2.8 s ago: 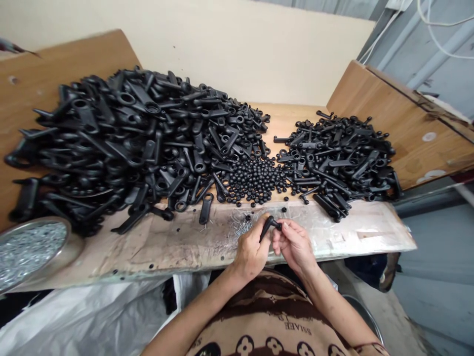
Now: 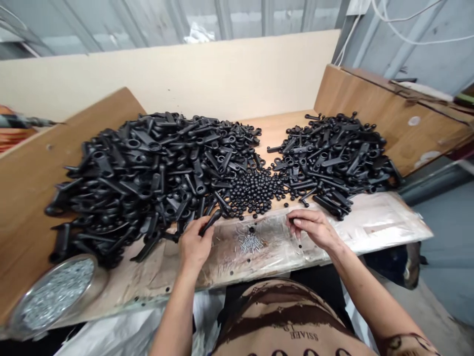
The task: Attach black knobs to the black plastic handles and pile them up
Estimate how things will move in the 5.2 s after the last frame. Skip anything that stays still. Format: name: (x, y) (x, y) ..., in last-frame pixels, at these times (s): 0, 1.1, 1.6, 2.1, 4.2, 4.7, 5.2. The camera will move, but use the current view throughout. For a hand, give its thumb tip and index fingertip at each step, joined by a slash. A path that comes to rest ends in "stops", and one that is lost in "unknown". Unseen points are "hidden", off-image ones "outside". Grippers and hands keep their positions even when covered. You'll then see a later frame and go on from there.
black plastic handle: (210, 222) (251, 234) (261, 229) (262, 228) (364, 200) stops
small black knob: (292, 221) (270, 239) (272, 227) (271, 228) hidden hidden hidden
left hand: (212, 226)/(213, 219) (261, 237)/(261, 228) (264, 233)/(262, 214) (259, 237)/(259, 214) unknown
right hand: (294, 223)/(287, 218) (271, 247)/(268, 235) (269, 234)/(271, 225) (273, 230)/(271, 226) (285, 205)/(283, 202) (284, 207)/(287, 209) (305, 216)/(299, 211)

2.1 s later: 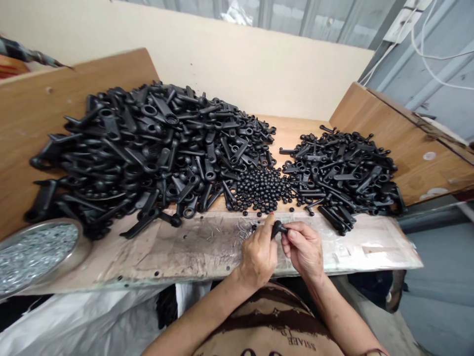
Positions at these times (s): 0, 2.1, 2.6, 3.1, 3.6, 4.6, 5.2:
black plastic handle: (276, 228) (368, 220) stops
black plastic handle: hidden hidden (230, 190) (228, 194) (267, 232) (277, 242) (284, 229)
small black knob: hidden hidden hidden (314, 223) (291, 230) (295, 236) (296, 233)
right hand: (288, 233)/(285, 229) (293, 210)/(291, 206) (290, 211)/(292, 214) (318, 225)/(312, 218) (294, 234)/(289, 225) (296, 241)/(291, 231) (301, 231)/(295, 230)

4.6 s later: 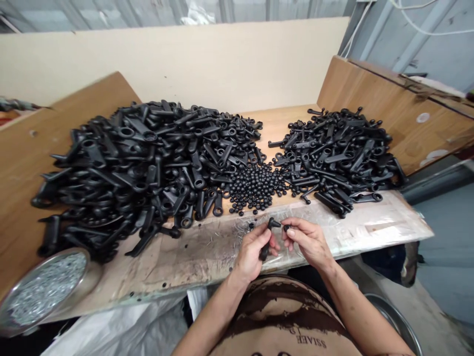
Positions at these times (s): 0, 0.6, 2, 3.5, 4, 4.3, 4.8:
black plastic handle: (268, 237) (275, 224) (279, 228) (389, 198) hidden hidden hidden
left hand: (271, 230)/(276, 232) (272, 228)/(274, 217) (279, 233)/(280, 218) (246, 243)/(242, 230) unknown
right hand: (287, 233)/(282, 224) (290, 222)/(285, 222) (289, 224)/(286, 230) (388, 201)/(388, 191) (293, 200)/(289, 199) (304, 192)/(299, 190) (298, 198)/(294, 195)

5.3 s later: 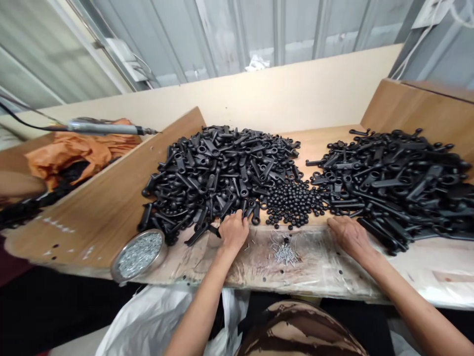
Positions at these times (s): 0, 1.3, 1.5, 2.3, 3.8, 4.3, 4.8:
black plastic handle: (245, 211) (297, 248) (302, 242) (320, 244) (469, 240) outside outside
left hand: (245, 219)/(242, 216) (307, 250)/(312, 254) (315, 247)/(316, 242) (320, 249)/(327, 244) (319, 250)/(314, 227) unknown
right hand: (336, 228)/(333, 232) (340, 252)/(337, 255) (339, 250)/(336, 253) (339, 248)/(332, 243) outside/(470, 251) (356, 223)/(352, 221) (329, 215)/(330, 218)

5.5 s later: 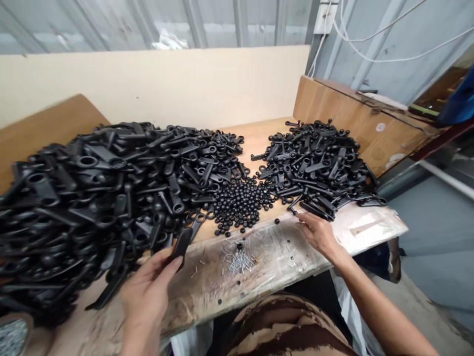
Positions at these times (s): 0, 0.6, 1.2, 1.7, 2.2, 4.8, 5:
black plastic handle: (221, 239) (245, 256) (266, 249) (266, 249) (270, 245) hidden hidden
small black knob: hidden (280, 233) (282, 249) (285, 249) (283, 246) hidden hidden
right hand: (299, 222)/(294, 217) (280, 239)/(276, 233) (287, 255)/(278, 246) (289, 253)/(282, 244) (286, 248)/(280, 243) (273, 204)/(274, 204) (270, 212)/(273, 211)

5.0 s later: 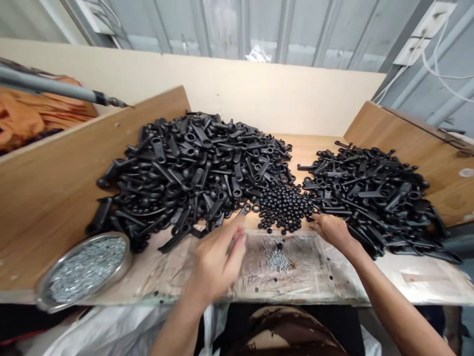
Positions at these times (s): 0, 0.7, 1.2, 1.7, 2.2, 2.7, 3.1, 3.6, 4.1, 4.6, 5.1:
black plastic handle: (244, 211) (253, 214) (297, 236) (301, 232) (293, 231) (292, 232) (292, 232) (292, 228) (330, 239) (437, 270) (437, 262)
small black knob: hidden hidden (327, 231) (320, 233) (317, 240) (299, 250) (294, 247) (315, 248) (336, 249) hidden hidden
left hand: (238, 237)/(240, 223) (255, 223)/(251, 224) (307, 238)/(306, 236) (308, 242)/(306, 243) (300, 225)/(302, 227) (296, 220)/(295, 215) (297, 224)/(295, 222) (300, 227)/(299, 225) (306, 237)/(306, 224) (298, 222)/(296, 221) (277, 214)/(283, 212)
right hand: (313, 223)/(315, 223) (322, 233)/(321, 228) (327, 236)/(325, 234) (317, 238)/(315, 232) (315, 244)/(310, 237) (299, 256)/(295, 248) (296, 250)/(294, 243) (294, 246)/(292, 249) (343, 252)/(338, 251) (470, 276)/(457, 269) (433, 245)/(432, 241)

